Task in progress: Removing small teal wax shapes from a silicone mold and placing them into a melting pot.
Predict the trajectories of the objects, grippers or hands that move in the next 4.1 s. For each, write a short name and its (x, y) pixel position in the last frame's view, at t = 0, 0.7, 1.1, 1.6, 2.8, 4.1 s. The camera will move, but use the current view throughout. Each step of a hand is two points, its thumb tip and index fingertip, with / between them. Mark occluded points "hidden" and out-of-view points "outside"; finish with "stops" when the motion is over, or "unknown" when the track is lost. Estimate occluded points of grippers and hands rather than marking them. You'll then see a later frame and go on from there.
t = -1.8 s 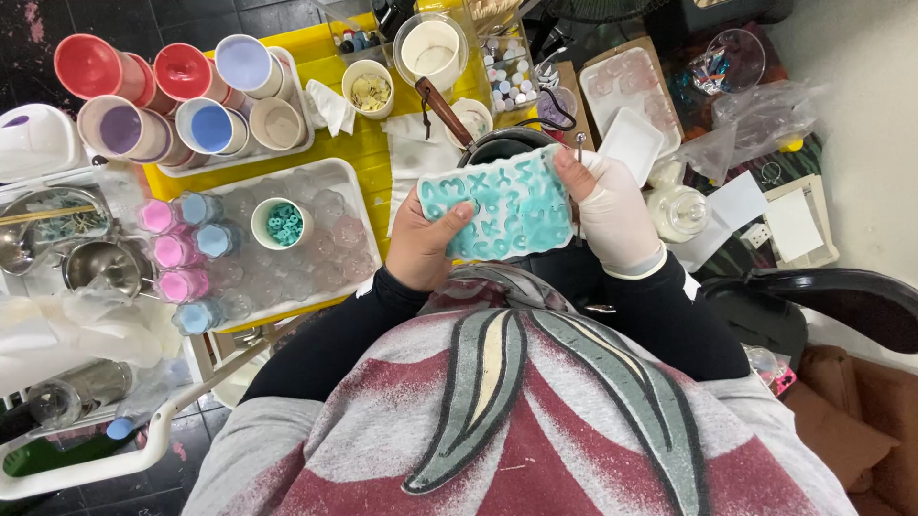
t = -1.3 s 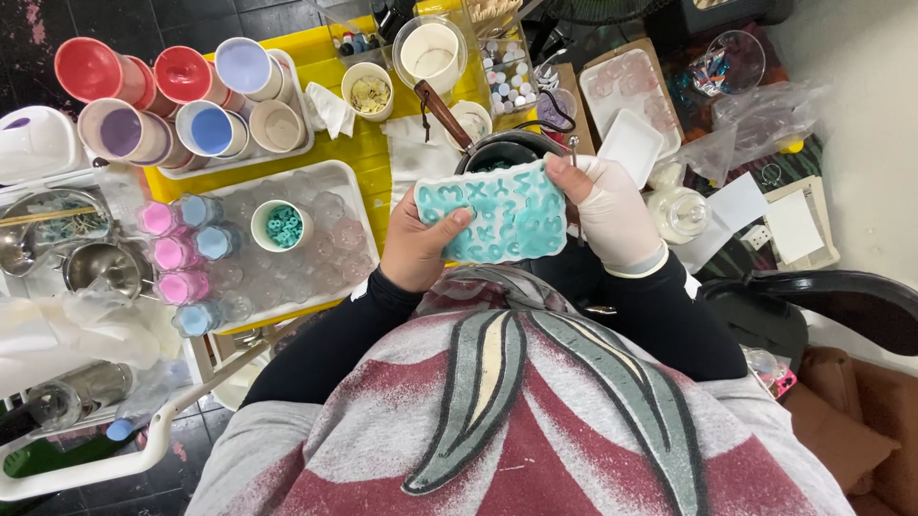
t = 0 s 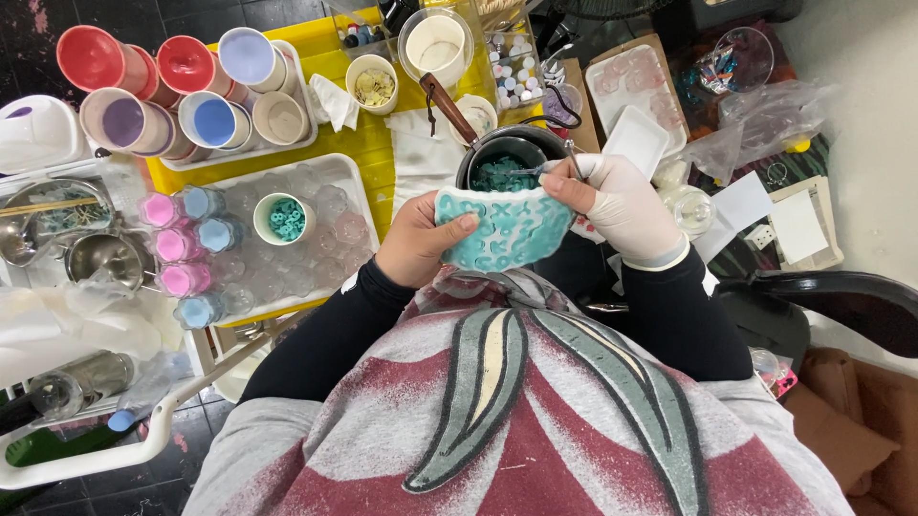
silicone alphabet mold with teal wax: (502, 228) (499, 204) (448, 171) (440, 162) (376, 163) (404, 165)
thin metal pick tool: (577, 168) (581, 129) (556, 192) (563, 189) hidden hidden
left hand: (471, 219)/(479, 206) (451, 172)/(471, 172) (398, 146)/(418, 146) (390, 137)/(412, 135) (311, 153)/(348, 132) (346, 148)/(380, 136)
right hand: (552, 179)/(548, 191) (579, 124)/(544, 169) (541, 136)/(523, 177) (537, 147)/(516, 151) (451, 225)/(438, 219) (609, 173)/(615, 164)

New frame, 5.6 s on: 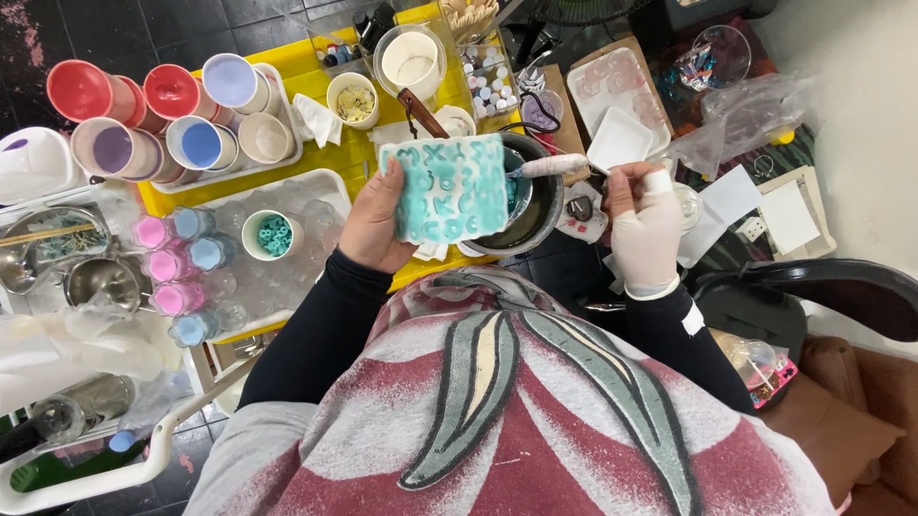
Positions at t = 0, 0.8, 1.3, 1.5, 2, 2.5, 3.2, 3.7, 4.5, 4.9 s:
silicone alphabet mold with teal wax: (446, 188) (470, 194) (471, 159) (465, 172) (488, 204) (489, 203) (487, 207) (486, 206) (487, 221) (489, 220)
left hand: (394, 160)/(433, 155) (425, 174)/(436, 172) (378, 152)/(430, 134) (401, 158)/(450, 140) (469, 182)/(480, 167) (471, 187)/(482, 173) (494, 216)/(480, 168) (495, 219)/(478, 170) (476, 202)/(486, 185) (482, 217)/(488, 205)
right hand: (615, 177)/(614, 175) (527, 191)/(515, 160) (537, 175)/(527, 165) (500, 218)/(489, 186) (521, 162)/(493, 160) (514, 168)/(490, 166) (498, 183)/(481, 182) (504, 179)/(490, 192) (511, 175)/(506, 185) (498, 194)/(496, 189)

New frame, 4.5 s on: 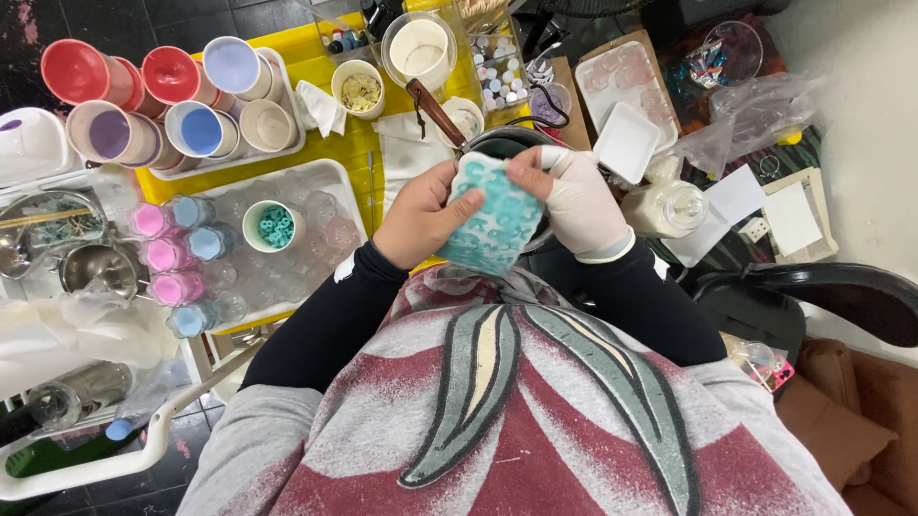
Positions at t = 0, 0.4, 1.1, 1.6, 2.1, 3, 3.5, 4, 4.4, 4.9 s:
silicone alphabet mold with teal wax: (491, 215) (493, 214) (489, 216) (492, 203) (486, 187) (489, 197) (483, 216) (478, 210) (494, 213) (496, 207)
left hand: (480, 195)/(490, 178) (486, 211)/(492, 199) (482, 179)/(491, 191) (462, 180)/(473, 191) (419, 156)/(455, 157) (431, 161)/(465, 159) (482, 196)/(491, 183) (479, 188)/(489, 181) (439, 160)/(474, 157) (481, 158)/(496, 166)
right hand: (516, 168)/(510, 179) (503, 188)/(501, 183) (497, 209)/(500, 199) (512, 193)/(506, 180) (519, 190)/(505, 159) (530, 195)/(523, 174) (514, 184)/(501, 184) (518, 182)/(489, 176) (519, 167)/(500, 182) (510, 162)/(497, 180)

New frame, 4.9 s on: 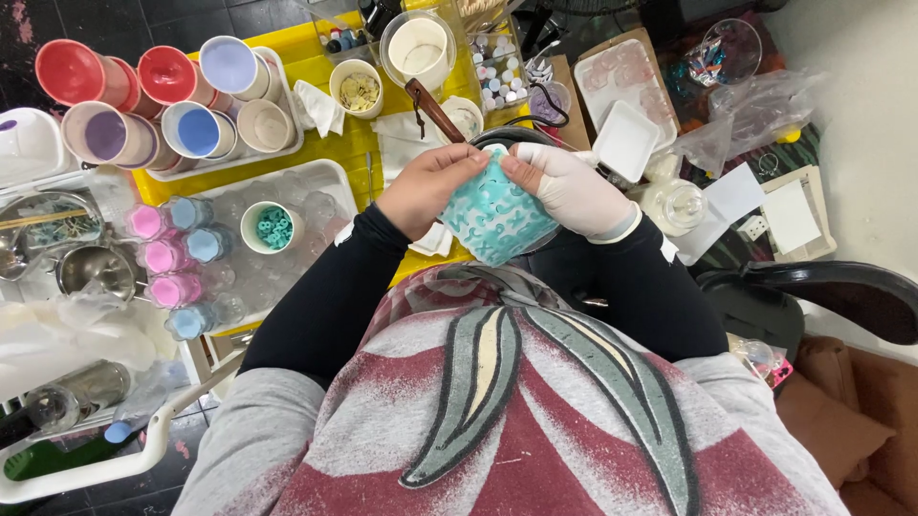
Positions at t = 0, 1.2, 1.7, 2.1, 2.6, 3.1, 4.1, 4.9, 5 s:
silicone alphabet mold with teal wax: (495, 208) (493, 190) (502, 164) (502, 164) (503, 163) (502, 163) (502, 166) (372, 180) (390, 174)
small teal wax letter: hidden hidden hidden hidden hidden (495, 172) (503, 184) (544, 193) (543, 196)
left hand: (479, 159)/(494, 166) (445, 157)/(485, 159) (449, 166)/(491, 154) (454, 169)/(493, 149) (456, 171)/(495, 153) (456, 174)/(490, 155) (455, 176)/(491, 163) (321, 177)/(357, 166) (338, 167)/(373, 162)
right hand: (508, 163)/(495, 181) (496, 160)/(516, 109) (491, 185)/(495, 148) (489, 190)/(493, 159) (492, 191)/(498, 165) (487, 189)/(509, 174) (505, 189)/(522, 195) (538, 204)/(562, 198) (536, 206)/(559, 198)

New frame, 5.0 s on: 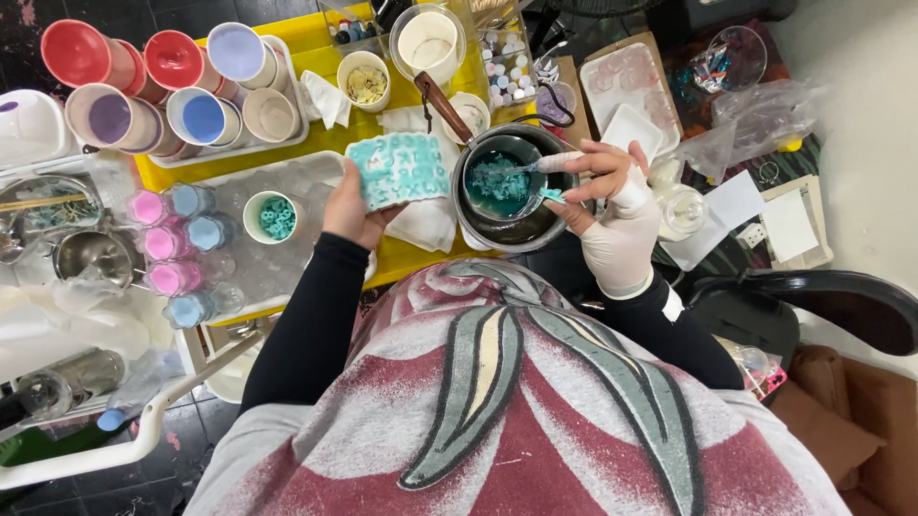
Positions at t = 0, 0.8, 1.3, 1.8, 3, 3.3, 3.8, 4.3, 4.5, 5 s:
small teal wax letter: (554, 196) (539, 204) (527, 208) (511, 222) (516, 189) (518, 190) (493, 185) (498, 198) (505, 191) (510, 192)
left hand: (346, 160)/(381, 157) (374, 155)/(351, 145) (392, 166)/(347, 146) (498, 202)/(502, 223) (510, 195)/(514, 195) (511, 194)/(511, 200) (484, 186)/(487, 198) (499, 202)/(491, 195) (505, 199)/(497, 191) (508, 196)/(500, 188)
right hand: (546, 206)/(570, 200) (534, 217)/(557, 211) (538, 214)/(541, 225) (514, 233)/(530, 224) (530, 185)/(518, 189) (532, 181)/(523, 187) (515, 192)/(532, 179) (519, 175)/(516, 183) (512, 191)/(515, 187) (517, 187)/(516, 192)

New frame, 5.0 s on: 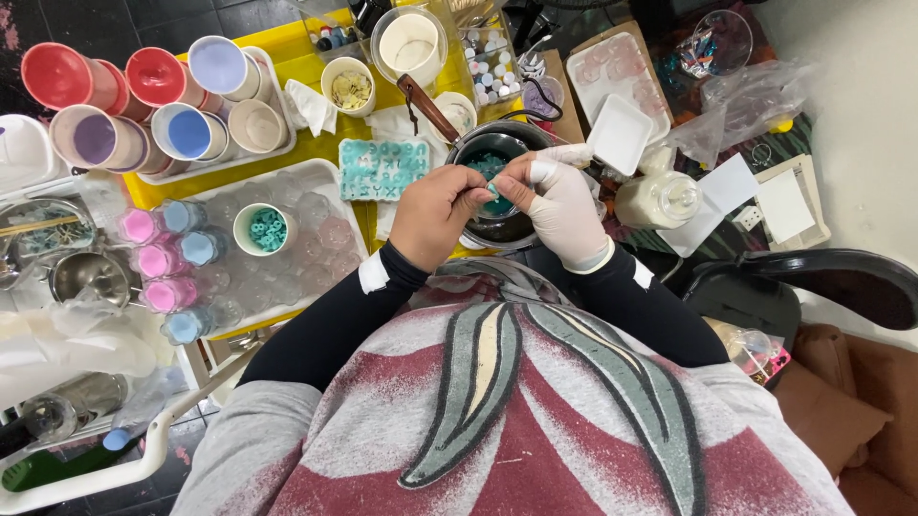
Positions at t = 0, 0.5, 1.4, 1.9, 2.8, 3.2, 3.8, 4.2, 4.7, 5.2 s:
small teal wax letter: (492, 189) (481, 189) (498, 195) (497, 193) (497, 190) (497, 193) (495, 192) (499, 198) (496, 188) (503, 206)
left hand: (490, 194)/(481, 186) (475, 187)/(476, 195) (489, 196)/(491, 211) (491, 198)/(488, 206) (490, 193)/(490, 205) (492, 195)/(487, 208) (489, 197)/(483, 207) (494, 202)/(489, 213) (492, 194)/(483, 202) (497, 212)/(491, 204)
right hand: (499, 184)/(499, 189) (496, 180)/(505, 175) (505, 203)/(498, 179) (503, 206)/(507, 195) (506, 200)/(507, 190) (505, 207)/(508, 194) (503, 208)/(508, 195) (507, 207)/(507, 192) (514, 191)/(517, 180) (509, 206)/(501, 187)

